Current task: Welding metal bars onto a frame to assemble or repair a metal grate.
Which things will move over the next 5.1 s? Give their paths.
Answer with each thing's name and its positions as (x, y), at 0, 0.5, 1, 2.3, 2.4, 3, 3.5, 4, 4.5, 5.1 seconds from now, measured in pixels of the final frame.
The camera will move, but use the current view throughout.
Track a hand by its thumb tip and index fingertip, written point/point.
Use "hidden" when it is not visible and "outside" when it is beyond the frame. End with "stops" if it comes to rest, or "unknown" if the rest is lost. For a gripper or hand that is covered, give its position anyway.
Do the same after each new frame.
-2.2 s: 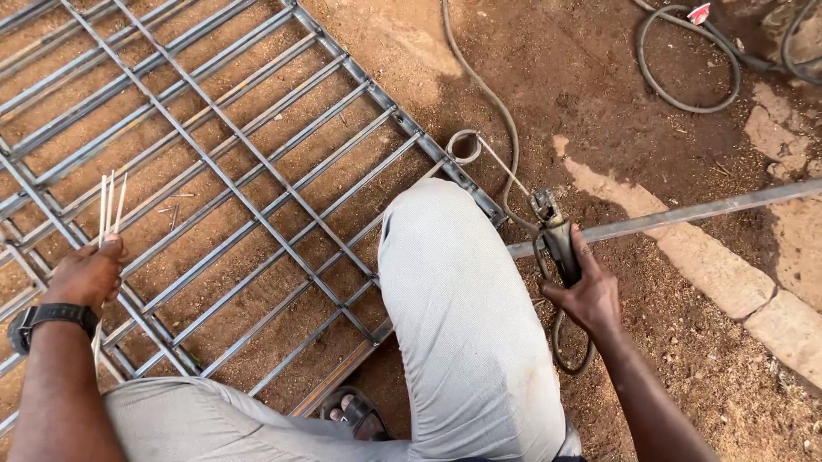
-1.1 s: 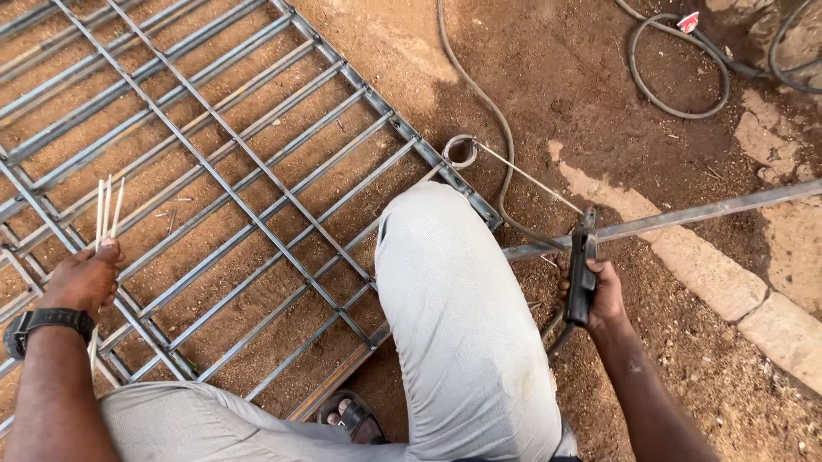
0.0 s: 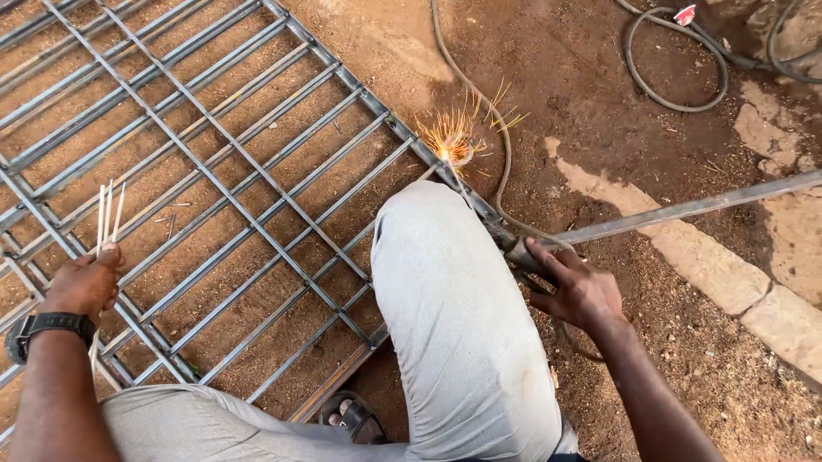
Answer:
black welding electrode holder: (527, 258) (550, 233) (548, 239) (546, 240) (546, 240) (591, 245) (543, 224) (576, 241) (528, 228) (532, 233)
right hand: (534, 300)/(541, 237) (538, 272)/(577, 221) (535, 281)/(572, 227) (531, 285)/(570, 228) (532, 284)/(571, 227) (577, 252)/(592, 227) (527, 262)/(569, 213) (566, 239)/(576, 226) (525, 266)/(554, 209) (520, 277)/(553, 216)

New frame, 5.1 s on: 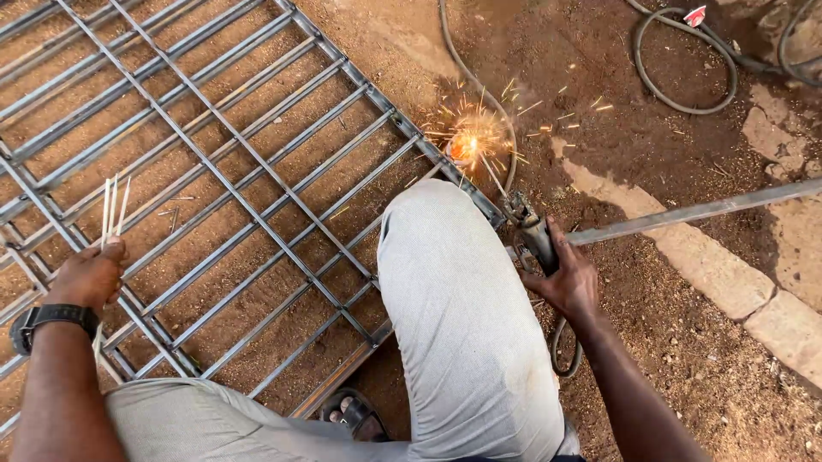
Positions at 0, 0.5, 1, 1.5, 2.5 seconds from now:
black welding electrode holder: (534, 234) (535, 234) (535, 234) (536, 236) (552, 227)
right hand: (521, 278)/(555, 217) (520, 274)/(557, 213) (523, 276)/(555, 213) (522, 275)/(553, 213) (528, 260)/(572, 211)

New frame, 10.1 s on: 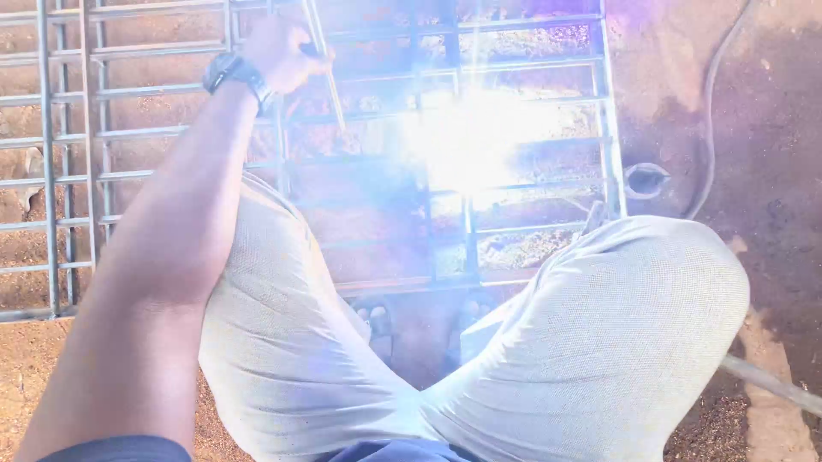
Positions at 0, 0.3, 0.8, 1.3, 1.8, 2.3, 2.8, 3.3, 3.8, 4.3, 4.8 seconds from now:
black welding electrode holder: hidden hidden (591, 210) (588, 207) (583, 188) (512, 151) (504, 153) (508, 153) (510, 156) (510, 158) (540, 158)
bunch of welding rods: (322, 54) (332, 59) (335, 77) (333, 80) (330, 73) (323, 70) (328, 75) stops
left hand: (328, 59)/(323, 47) (338, 77)/(326, 63) (340, 85)/(326, 78) (336, 76)/(336, 73) (337, 51)/(337, 52) (324, 44)/(326, 47) (333, 55)/(333, 57) stops

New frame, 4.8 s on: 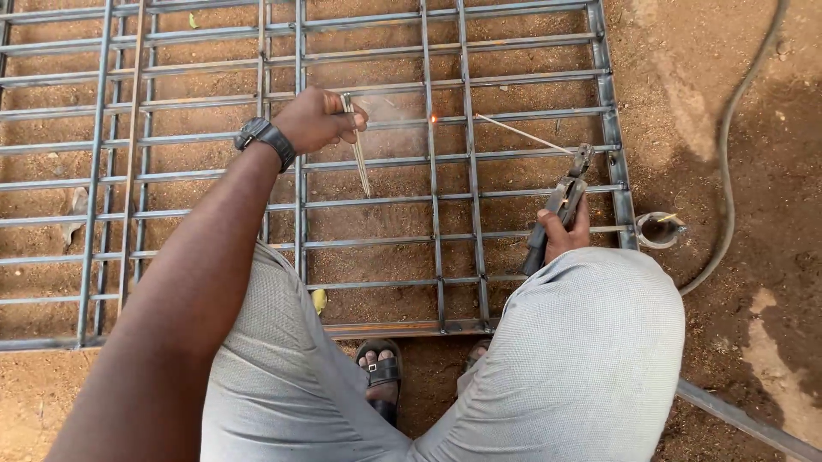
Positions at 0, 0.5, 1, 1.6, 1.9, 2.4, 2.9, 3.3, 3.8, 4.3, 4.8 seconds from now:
black welding electrode holder: (560, 208) (562, 207) (565, 208) (580, 203) (765, 73) (581, 85) (563, 98) (562, 99) (561, 100) (560, 99) (512, 95)
bunch of welding rods: (356, 141) (356, 141) (356, 141) (356, 141) (361, 154) (372, 147) stops
left hand: (361, 120)/(361, 120) (361, 120)/(360, 120) (362, 119)/(363, 120) (359, 118)/(355, 128) (363, 134)/(352, 149) (377, 124)/(362, 135) (380, 114)/(368, 123) stops
right hand: (543, 216)/(579, 189) (549, 214)/(581, 186) (559, 212)/(574, 190) (571, 208)/(582, 185) (745, 91)/(787, 44) (570, 75)/(578, 68) (555, 83)/(560, 83) (553, 86)/(561, 87) (555, 87)/(563, 86) (551, 89)/(562, 84) (500, 88)/(507, 83)

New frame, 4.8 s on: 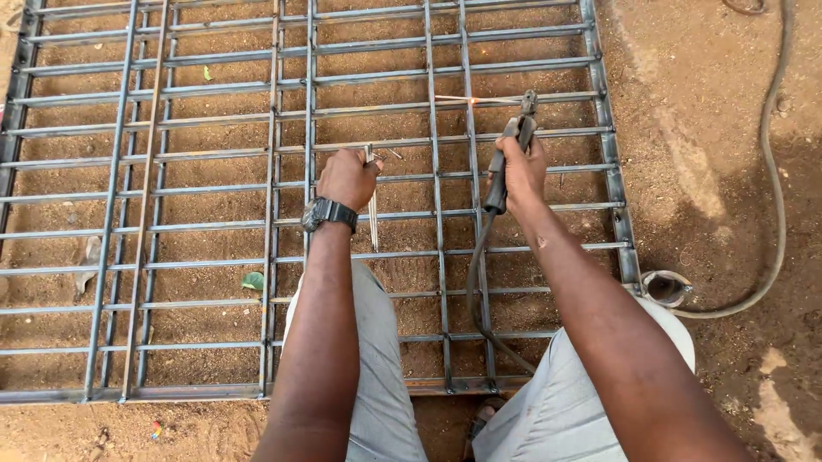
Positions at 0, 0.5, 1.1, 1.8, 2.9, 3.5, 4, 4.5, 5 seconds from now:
black welding electrode holder: (511, 150) (509, 152) (508, 154) (507, 156) outside outside outside (639, 447) (636, 443)
bunch of welding rods: (372, 196) (374, 196) (375, 196) (373, 195) (385, 206) (378, 216) (340, 199) (313, 191) (304, 191)
left hand: (378, 165)/(367, 175) (381, 162)/(369, 168) (382, 161)/(369, 171) (381, 162)/(369, 175) (394, 189)/(385, 188) (384, 210)/(377, 210) (344, 194)/(343, 187) (315, 185)/(317, 188) (308, 186)/(311, 188)
right hand: (498, 144)/(506, 138) (498, 145)/(509, 134) (498, 145)/(504, 143) (499, 146)/(507, 142) outside outside outside outside/(674, 453) outside/(670, 444)

